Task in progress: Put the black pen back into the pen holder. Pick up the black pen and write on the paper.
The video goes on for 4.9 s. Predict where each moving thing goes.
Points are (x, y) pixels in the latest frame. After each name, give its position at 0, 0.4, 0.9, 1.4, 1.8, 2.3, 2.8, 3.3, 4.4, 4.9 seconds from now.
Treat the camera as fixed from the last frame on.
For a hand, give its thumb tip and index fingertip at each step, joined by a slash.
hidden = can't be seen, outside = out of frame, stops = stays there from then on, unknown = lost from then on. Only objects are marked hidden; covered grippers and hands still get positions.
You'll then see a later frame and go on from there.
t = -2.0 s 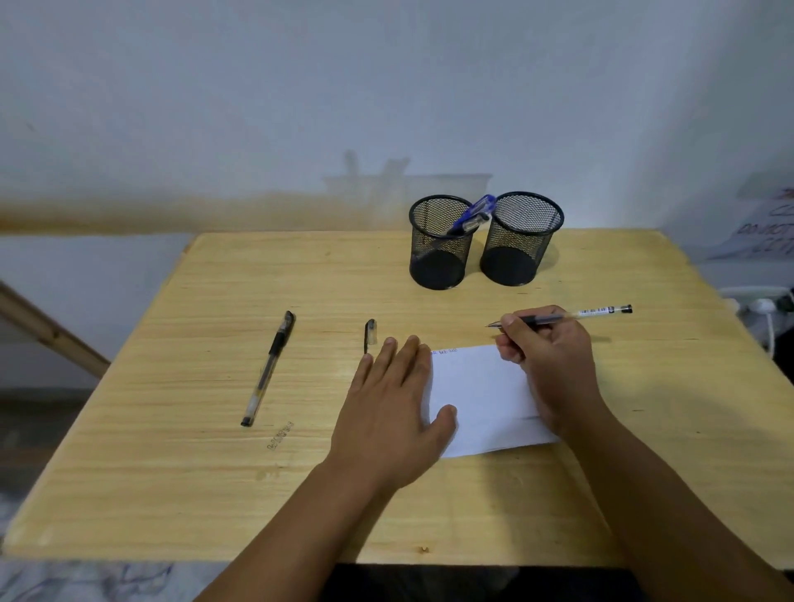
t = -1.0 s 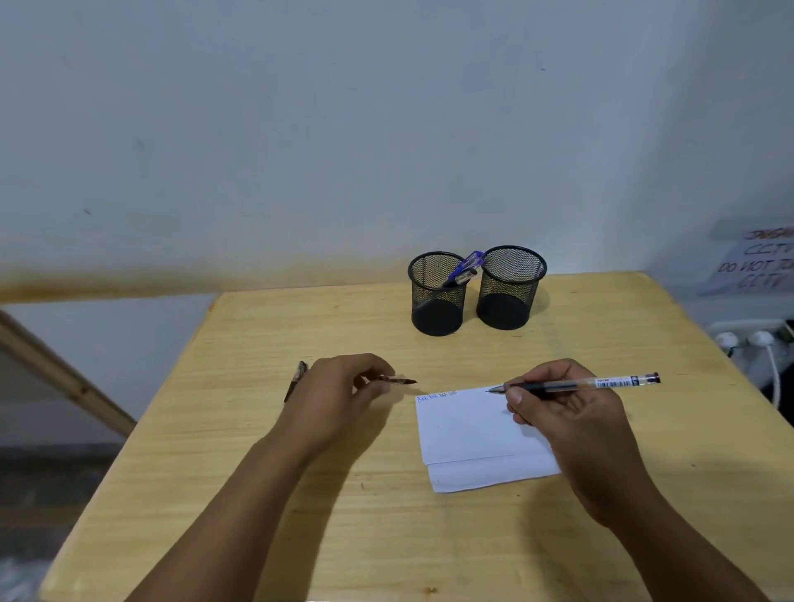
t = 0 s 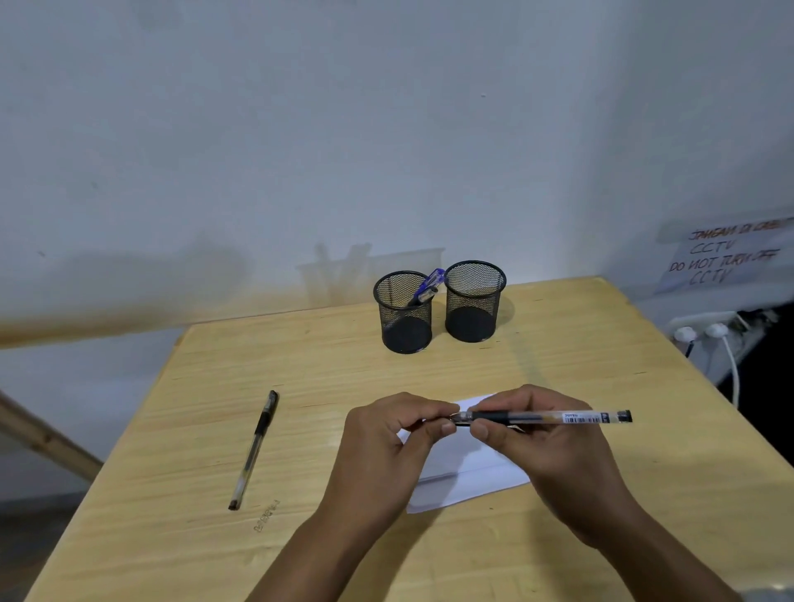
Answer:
black gel pen: (541, 417) (564, 309) (517, 275) (484, 294) stops
black gel pen: (254, 451) (254, 451) (254, 451) (254, 451) (254, 451) (254, 451) (221, 474) (322, 440) (446, 418) (449, 423)
clear pen cap with black clip: (460, 418) (533, 370) (564, 266) (508, 274) stops
clear pen cap with black clip: (270, 402) (270, 402) (270, 402) (270, 402) (270, 402) (270, 402) (253, 419) (341, 378) (430, 404) (403, 392)
left hand: (443, 421)/(460, 412) (496, 386)/(487, 356) (495, 329)/(461, 328) (495, 316)/(454, 310) (489, 357)/(463, 332) (288, 452)/(282, 426) (226, 475)/(234, 480) (339, 449)/(335, 442) (430, 400)/(433, 400) (396, 377)/(399, 377)
right hand: (473, 427)/(477, 415) (540, 342)/(530, 328) (540, 264)/(538, 269) (487, 282)/(492, 275) (504, 304)/(507, 287) (373, 401)/(370, 388) (276, 441)/(278, 435) (331, 414)/(336, 414) (439, 412)/(446, 431) (441, 415)/(445, 431)

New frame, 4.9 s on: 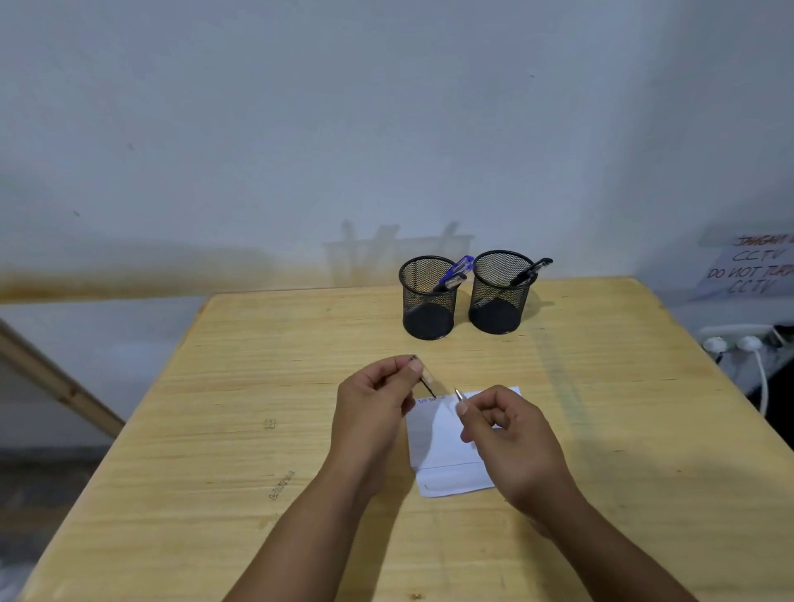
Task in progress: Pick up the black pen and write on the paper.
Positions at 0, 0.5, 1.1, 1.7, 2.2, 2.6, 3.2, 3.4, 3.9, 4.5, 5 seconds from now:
black gel pen: (471, 412) (501, 457) (522, 407) (497, 363) (498, 368) stops
clear pen cap with black clip: (424, 377) (366, 384) (348, 394) stops
left hand: (419, 362)/(421, 362) (365, 376)/(362, 378) (452, 454)/(424, 394) (450, 443)/(427, 391) (434, 437)/(422, 387) stops
right hand: (462, 403)/(465, 420) (486, 422)/(478, 399) (482, 393)/(486, 369) (465, 375)/(463, 371) (459, 383)/(466, 381) stops

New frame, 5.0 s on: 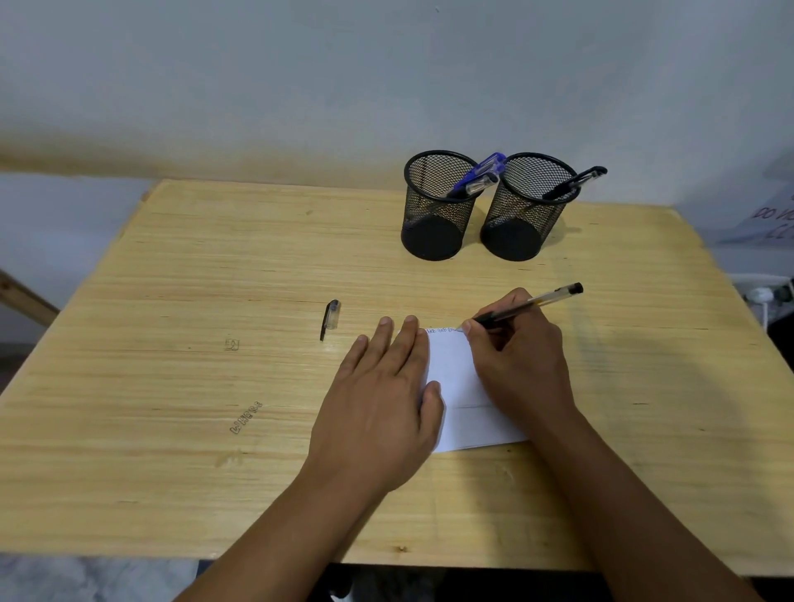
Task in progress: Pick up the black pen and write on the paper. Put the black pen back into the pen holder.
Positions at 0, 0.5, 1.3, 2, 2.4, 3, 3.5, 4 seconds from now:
black gel pen: (522, 308) (518, 311) (606, 319) (617, 348) (619, 365) (617, 393) (663, 281) (610, 197)
clear pen cap with black clip: (330, 317) (330, 317) (330, 317) (362, 322) (460, 363) (511, 385) (576, 323) (665, 204)
left hand: (435, 379)/(424, 321) (434, 378)/(423, 319) (408, 346)/(408, 300) (348, 326)/(364, 322) (447, 370)/(464, 355) (494, 381)/(509, 381) (551, 342)/(553, 313) (547, 245)/(503, 225)
right hand: (469, 319)/(479, 318) (468, 322)/(480, 322) (536, 323)/(542, 314) (541, 349)/(544, 343) (515, 372)/(531, 361) (527, 395)/(541, 386) (595, 306)/(652, 280) (644, 202)/(617, 198)

